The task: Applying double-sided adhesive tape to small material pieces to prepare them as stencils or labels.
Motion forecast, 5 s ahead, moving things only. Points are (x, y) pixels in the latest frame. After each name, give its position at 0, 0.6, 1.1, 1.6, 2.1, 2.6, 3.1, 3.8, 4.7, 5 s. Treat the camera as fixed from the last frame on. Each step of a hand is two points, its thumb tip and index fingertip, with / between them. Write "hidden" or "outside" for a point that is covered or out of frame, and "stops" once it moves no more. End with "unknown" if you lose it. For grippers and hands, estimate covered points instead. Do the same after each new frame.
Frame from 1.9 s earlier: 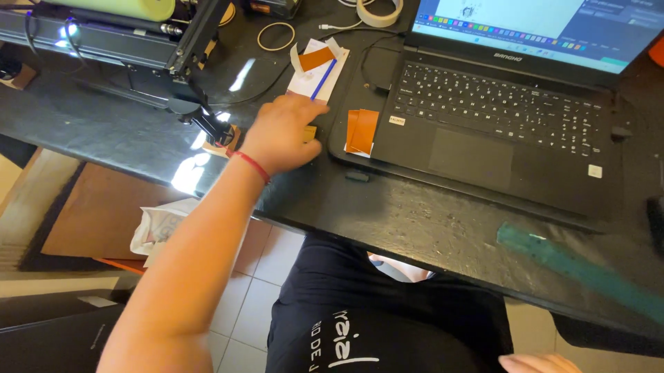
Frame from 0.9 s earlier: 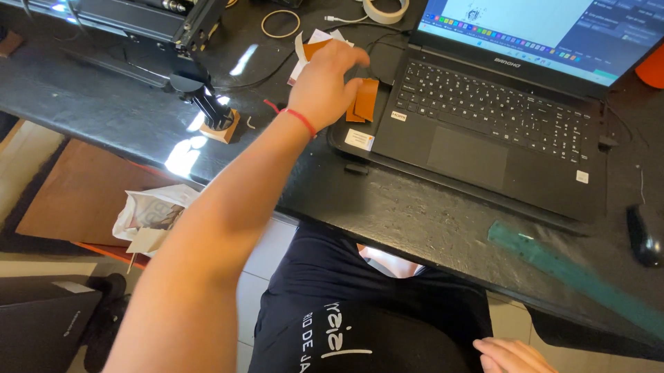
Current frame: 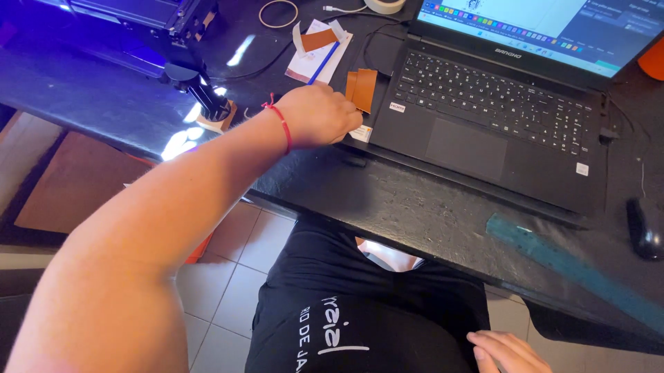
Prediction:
small white paper slip: (361, 133) (362, 132) (363, 133) (366, 132) (359, 106) (518, 248) (510, 305) (500, 322) stops
left hand: (345, 124)/(339, 127) (337, 114)/(341, 118) (338, 115)/(345, 117) (350, 118)/(337, 129) (346, 109)/(352, 108) (500, 257)/(514, 230) (488, 309)/(498, 309) (495, 320)/(490, 319) (499, 319)/(496, 312) (499, 318)/(495, 313)
right hand: (477, 344)/(466, 335) (476, 346)/(464, 339) (471, 348)/(460, 341) (468, 348)/(459, 339) (469, 345)/(459, 338) (518, 262)/(503, 245) (509, 301)/(508, 296) (520, 336)/(501, 320) (523, 336)/(509, 323) (530, 338)/(508, 322)

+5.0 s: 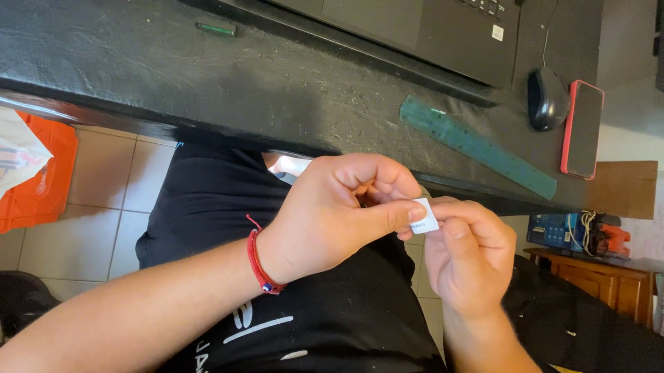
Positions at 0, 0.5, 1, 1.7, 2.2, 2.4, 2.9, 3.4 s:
small white paper slip: (423, 216) (420, 206) (419, 202) (418, 192) (408, 197) (399, 194) (399, 203) (432, 217)
left hand: (423, 212)/(419, 207) (417, 203)/(421, 191) (413, 202)/(403, 211) (412, 202)/(395, 218) (404, 204)/(393, 209) (392, 195)/(381, 198) (414, 216)/(390, 223) (434, 224)/(414, 239)
right hand: (453, 228)/(430, 214) (409, 230)/(416, 208) (416, 212)/(416, 205) (417, 201)/(404, 209) (420, 203)/(399, 214) (438, 206)/(395, 204) (419, 206)/(414, 200) (429, 228)/(449, 230)

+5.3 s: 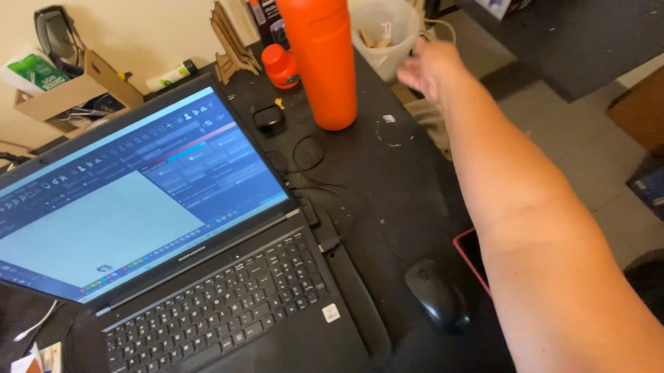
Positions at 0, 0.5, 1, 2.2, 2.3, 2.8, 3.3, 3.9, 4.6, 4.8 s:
right hand: (417, 52)/(413, 50) (436, 114)/(425, 103) (403, 220)/(411, 219) outside outside outside outside unknown

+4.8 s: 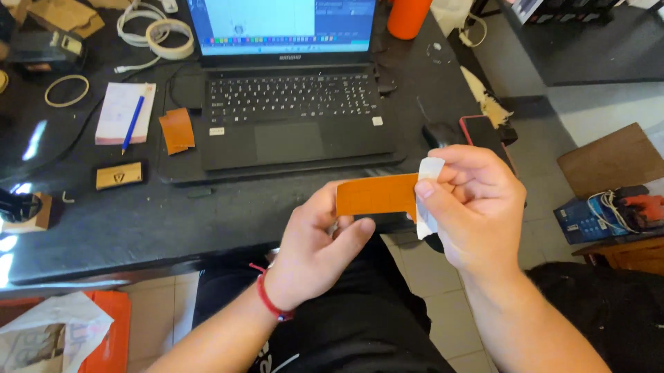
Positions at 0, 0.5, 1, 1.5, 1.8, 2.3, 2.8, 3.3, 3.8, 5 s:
notched orange leather strip: (377, 196) (364, 193) (352, 209) (354, 206) (340, 192) (357, 193) (363, 197) (381, 203) (368, 261) (362, 270)
piece of white tape: (331, 203) (314, 209) (340, 234) (338, 235) (341, 235) (345, 236) (351, 248) (348, 235) (350, 230) (349, 222)
piece of white tape: (427, 197) (409, 195) (390, 213) (391, 217) (431, 219) (368, 210) (383, 201) (392, 212) (378, 251) (376, 264)
left hand: (367, 221)/(369, 200) (320, 227)/(325, 191) (345, 215)/(341, 190) (343, 213)/(336, 194) (330, 203)/(325, 186) (345, 207)/(344, 198) (347, 212)/(355, 201) (338, 215)/(348, 195) (337, 218)/(360, 183) (348, 238)/(349, 240)
right hand: (423, 183)/(434, 157) (403, 187)/(411, 161) (386, 197)/(390, 182) (409, 206)/(411, 205) (459, 199)/(466, 192) (382, 207)/(420, 160) (385, 202)/(417, 170) (392, 208)/(416, 182) (381, 258)/(375, 260) (382, 253)/(370, 250)

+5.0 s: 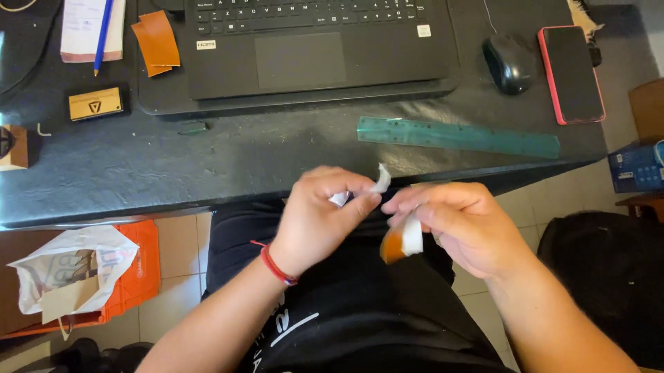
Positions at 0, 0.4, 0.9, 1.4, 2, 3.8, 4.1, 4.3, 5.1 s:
notched orange leather strip: (393, 242) (394, 217) (391, 210) (397, 211) (392, 201) hidden hidden hidden hidden
piece of white tape: (381, 180) (390, 185) (387, 203) (384, 222) hidden hidden hidden hidden hidden
piece of white tape: (412, 235) (409, 209) (409, 201) (411, 209) (406, 194) hidden hidden hidden hidden
left hand: (376, 194)/(378, 197) (396, 207)/(399, 195) (391, 209)/(395, 199) (397, 235)/(408, 207) (388, 206)/(393, 198) (410, 129)/(409, 142) (395, 177)/(427, 166) (389, 209)/(402, 159) (96, 161)/(117, 138)
right hand: (418, 217)/(404, 212) (412, 191)/(400, 187) (413, 185)/(409, 183) (407, 183)/(419, 180) (399, 194)/(398, 185) unknown

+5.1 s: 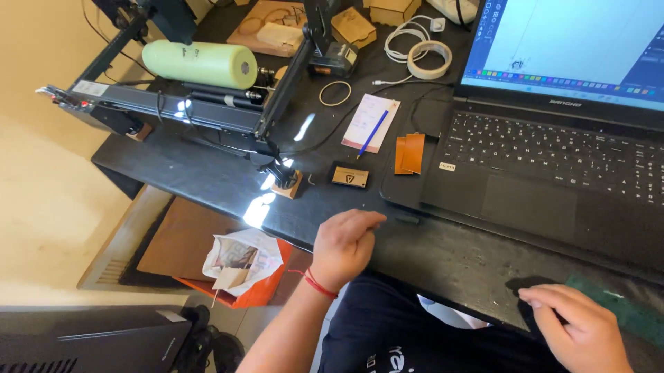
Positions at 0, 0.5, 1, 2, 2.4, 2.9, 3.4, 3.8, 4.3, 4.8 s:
thin cardboard ring: (334, 93) (334, 93) (360, 89) (462, 272) stops
roll of white tape: (428, 59) (428, 59) (428, 59) (428, 62) (422, 46) (459, 294) outside (554, 367) (559, 360) (542, 348)
left hand: (363, 229)/(383, 220) (344, 117)/(357, 107) (362, 109)/(361, 121) (408, 78)/(422, 71) (412, 65)/(416, 54) (464, 282)/(480, 288) (489, 329)/(514, 284) outside/(513, 372) outside (497, 367)/(498, 362)
right hand: (535, 301)/(520, 297) (533, 294)/(518, 290) (536, 294)/(522, 290) (529, 302)/(517, 293) (534, 297)/(521, 292) (554, 306)/(544, 298) outside outside outside (509, 371)/outside

